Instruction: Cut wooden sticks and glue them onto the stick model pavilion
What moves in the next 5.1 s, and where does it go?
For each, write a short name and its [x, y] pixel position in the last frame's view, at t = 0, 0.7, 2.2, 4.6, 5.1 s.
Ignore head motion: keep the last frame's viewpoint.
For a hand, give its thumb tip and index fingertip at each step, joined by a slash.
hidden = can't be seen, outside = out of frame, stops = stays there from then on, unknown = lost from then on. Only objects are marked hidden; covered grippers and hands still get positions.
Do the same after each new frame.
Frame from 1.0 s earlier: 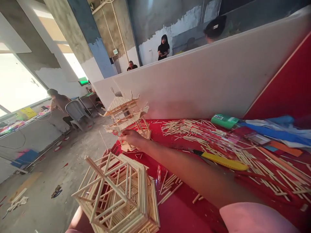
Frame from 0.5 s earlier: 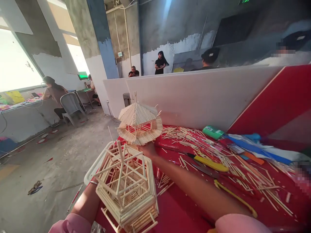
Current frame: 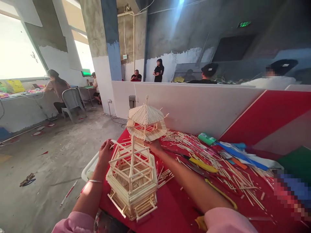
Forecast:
yellow hot glue gun: [201, 223] [201, 223] [254, 225] hidden hidden
long wooden stick: [116, 143] [187, 207] [187, 187] [191, 185] [191, 185]
left hand: [109, 139]/[111, 140] outside [190, 209]/[187, 214] unknown
right hand: [143, 142]/[144, 141] [233, 231]/[219, 217] outside [178, 164]/[178, 163] [178, 163]/[177, 165]

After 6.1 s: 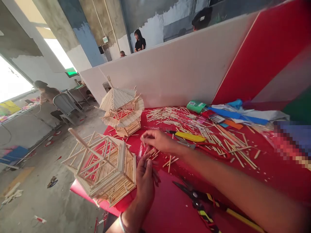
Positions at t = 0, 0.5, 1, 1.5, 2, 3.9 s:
short wooden stick: [144, 142] [121, 113] [116, 112] [116, 112] [116, 112] [123, 125]
left hand: [150, 159]/[150, 155] [152, 160]/[155, 160] [155, 161]/[158, 165] [156, 162]/[160, 168] [157, 164]/[161, 169] [112, 129]/[114, 122]
right hand: [139, 140]/[141, 141] [120, 115]/[119, 116] [115, 113]/[115, 113] [116, 111]/[117, 112] [116, 112]/[117, 112] [121, 123]/[125, 123]

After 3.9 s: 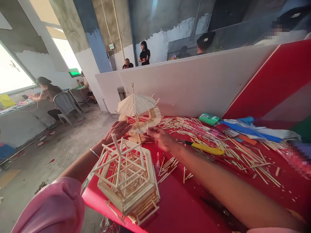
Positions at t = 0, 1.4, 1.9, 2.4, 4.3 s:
short wooden stick: [147, 132] hidden hidden hidden [190, 230]
left hand: [129, 135]/[131, 128] [127, 118]/[127, 119] stops

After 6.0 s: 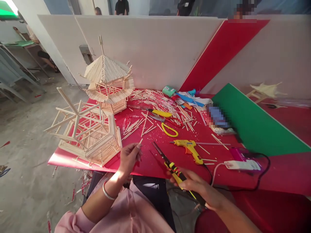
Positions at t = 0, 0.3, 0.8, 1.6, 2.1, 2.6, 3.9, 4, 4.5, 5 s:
black and yellow snips: [173, 169] [163, 167] [158, 163] [158, 166] [160, 170] [161, 172] [149, 154] [143, 155] stops
short wooden stick: [140, 142] [144, 144] [146, 148] [146, 153] [145, 151] [146, 157] [126, 148] [124, 147] [121, 150] [123, 150]
medium wooden stick: hidden hidden hidden hidden hidden hidden [128, 135] [128, 135] [130, 140] [127, 151]
tiny wooden stick offcut: hidden hidden hidden hidden hidden [150, 150] [138, 153] stops
left hand: [141, 143]/[142, 147] [146, 146]/[145, 153] [146, 150]/[144, 162] [146, 155]/[146, 160] [145, 152]/[146, 157] [144, 154]/[145, 160] [129, 146]/[128, 149] [126, 146]/[126, 149] [124, 148]/[123, 153] [125, 148]/[125, 151]
right hand: [177, 181]/[166, 172] [167, 181]/[154, 160] [163, 177]/[154, 158] [166, 181]/[155, 165] [169, 185]/[158, 172] [169, 187]/[160, 180] [152, 160]/[151, 149] [148, 152]/[145, 148] [134, 136]/[133, 135] [133, 155]/[133, 156]

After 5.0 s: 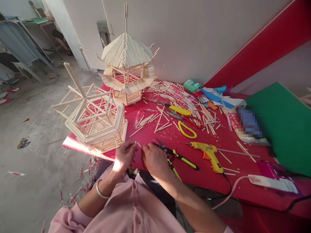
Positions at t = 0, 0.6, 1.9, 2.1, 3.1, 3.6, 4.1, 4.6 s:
black and yellow snips: [170, 156] [170, 156] [170, 156] [170, 156] [170, 156] [170, 156] [170, 156] [166, 163]
medium wooden stick: [140, 146] [142, 145] [141, 155] [141, 155] [148, 165] [151, 169] [147, 137] [142, 134]
left hand: [138, 143]/[137, 145] [139, 141]/[138, 143] [141, 143]/[140, 146] [141, 143]/[140, 146] [149, 162]/[149, 162] [152, 166]/[151, 173] [143, 147]/[142, 150] [138, 143]/[139, 145]
right hand: [145, 151]/[144, 151] [147, 149]/[145, 148] [141, 150]/[139, 149] [140, 149]/[138, 148] [151, 164]/[153, 171] [154, 168]/[155, 173] [168, 168]/[175, 145] [175, 170]/[174, 152]

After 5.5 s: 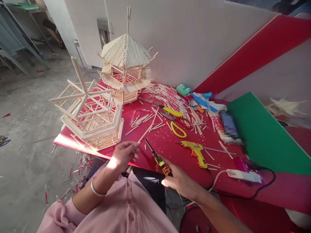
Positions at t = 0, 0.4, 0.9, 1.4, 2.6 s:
medium wooden stick: [144, 135] [152, 139] [154, 142] stops
left hand: [141, 143]/[139, 147] [145, 149]/[143, 153] [148, 149]/[144, 155] [147, 149]/[143, 154] [149, 150]/[144, 157]
right hand: [164, 180]/[151, 154] [166, 181]/[148, 155] [164, 181]/[147, 157] [163, 181]/[146, 159] [161, 179]/[148, 156]

